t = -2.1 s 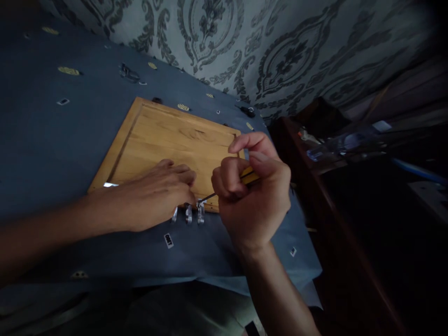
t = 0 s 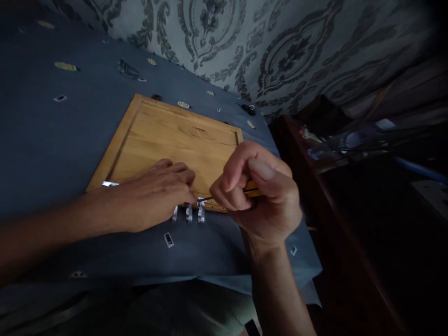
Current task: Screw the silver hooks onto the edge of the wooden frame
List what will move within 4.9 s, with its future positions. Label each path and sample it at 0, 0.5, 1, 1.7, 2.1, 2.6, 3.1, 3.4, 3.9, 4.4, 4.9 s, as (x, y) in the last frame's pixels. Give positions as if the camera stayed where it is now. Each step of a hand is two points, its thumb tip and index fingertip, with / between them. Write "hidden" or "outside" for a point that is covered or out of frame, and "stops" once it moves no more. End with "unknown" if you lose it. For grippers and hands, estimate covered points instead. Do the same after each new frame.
yellow and black screwdriver: (249, 189) (249, 189) (254, 187) (264, 184) (274, 189) (265, 186) (257, 186) (242, 186) (255, 185) (256, 187) (299, 193)
right hand: (244, 157)/(240, 202) (242, 154)/(238, 197) (257, 144)/(246, 185) (271, 133)/(261, 179) (284, 148)/(267, 181) (275, 150)/(260, 175) (268, 147)/(251, 171) (270, 143)/(237, 183) (254, 146)/(254, 201) (257, 143)/(257, 200) (307, 151)/(304, 213)

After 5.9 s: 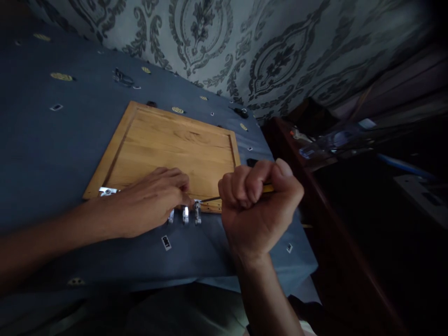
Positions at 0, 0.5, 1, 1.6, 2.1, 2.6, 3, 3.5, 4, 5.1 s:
yellow and black screwdriver: (264, 189) (267, 192) (272, 194) (272, 199) (224, 225) (219, 224) (218, 218) stops
left hand: (170, 199)/(191, 213) (168, 179)/(189, 189) (172, 190)/(191, 204) (176, 195)/(191, 209) (176, 196)/(191, 209) (175, 196)/(191, 210) (171, 194)/(190, 209) (170, 190)/(183, 205) (168, 193)/(183, 209) (171, 194)/(193, 208)
right hand: (263, 155)/(260, 207) (265, 155)/(262, 207) (274, 158)/(265, 207) (280, 162)/(268, 218) (199, 214)/(201, 216) (194, 216)/(200, 226) (193, 210)/(202, 231) (191, 211)/(203, 230) (190, 211)/(202, 226) (189, 212)/(201, 225)

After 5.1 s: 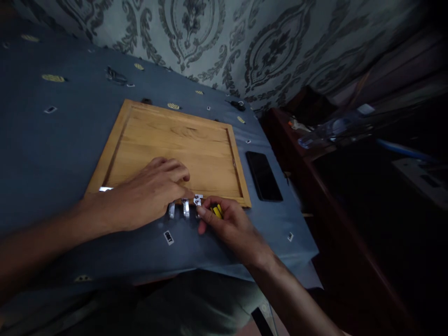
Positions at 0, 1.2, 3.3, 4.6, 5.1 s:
yellow and black screwdriver: (216, 211) (218, 191) (200, 188) stops
left hand: (171, 191)/(193, 203) (182, 195)/(188, 206) unknown
right hand: (189, 207)/(202, 219) (273, 136)/(272, 196) (233, 131)/(241, 190) (233, 127)/(249, 179) (238, 116)/(244, 183)

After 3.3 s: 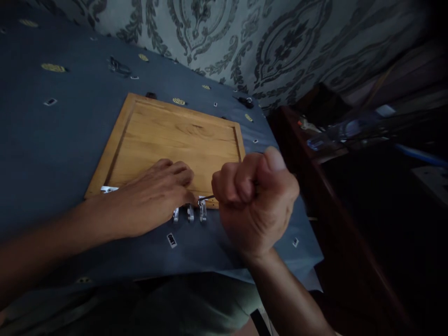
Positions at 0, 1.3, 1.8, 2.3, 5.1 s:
yellow and black screwdriver: (211, 197) (216, 196) (215, 198) (241, 198) (257, 272)
silver hook rail: hidden (190, 211) (190, 211) (190, 209) (176, 203)
right hand: (255, 136)/(257, 202) (260, 132)/(265, 188) (267, 120)/(260, 193) unknown

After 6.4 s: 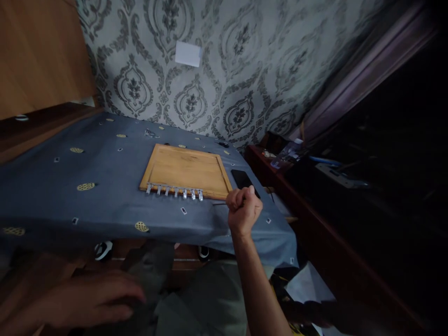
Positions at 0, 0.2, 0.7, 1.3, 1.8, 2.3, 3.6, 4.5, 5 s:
yellow and black screwdriver: (225, 204) (221, 202) (225, 197) (230, 198) (231, 193) (212, 210) (209, 208) (208, 208) (226, 185)
silver hook rail: (184, 192) (184, 192) (184, 192) (192, 199) (193, 198) (193, 201) (193, 195) (194, 200) (194, 200)
left hand: (126, 312)/(142, 301) (151, 244)/(164, 246) (197, 204)/(197, 190) (197, 207)/(198, 195) (200, 205)/(198, 195) (195, 208)/(197, 196) (191, 203)/(194, 191) (193, 204)/(198, 195) (196, 206)/(196, 198)
right hand: (248, 187)/(235, 186) (243, 187)/(230, 188) (251, 184)/(240, 210) (259, 186)/(249, 213) (238, 179)/(239, 200) (201, 204)/(202, 206) (202, 200)/(201, 205) (202, 201)/(200, 205) (236, 168)/(228, 178)

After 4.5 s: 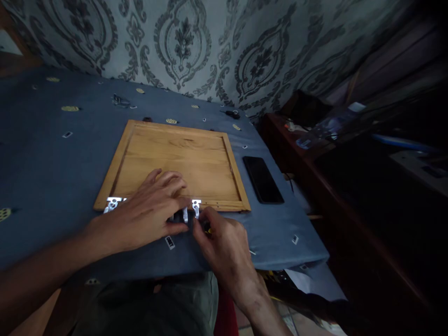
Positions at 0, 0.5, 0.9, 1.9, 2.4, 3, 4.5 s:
yellow and black screwdriver: (207, 229) (243, 225) (216, 197) (197, 191) (215, 169) (213, 181) (206, 180)
right hand: (198, 219)/(195, 223) (268, 190)/(247, 208) (266, 141)/(244, 177) (211, 136)/(197, 165) (220, 142)/(204, 160) (211, 151)/(209, 184) (215, 150)/(213, 184)

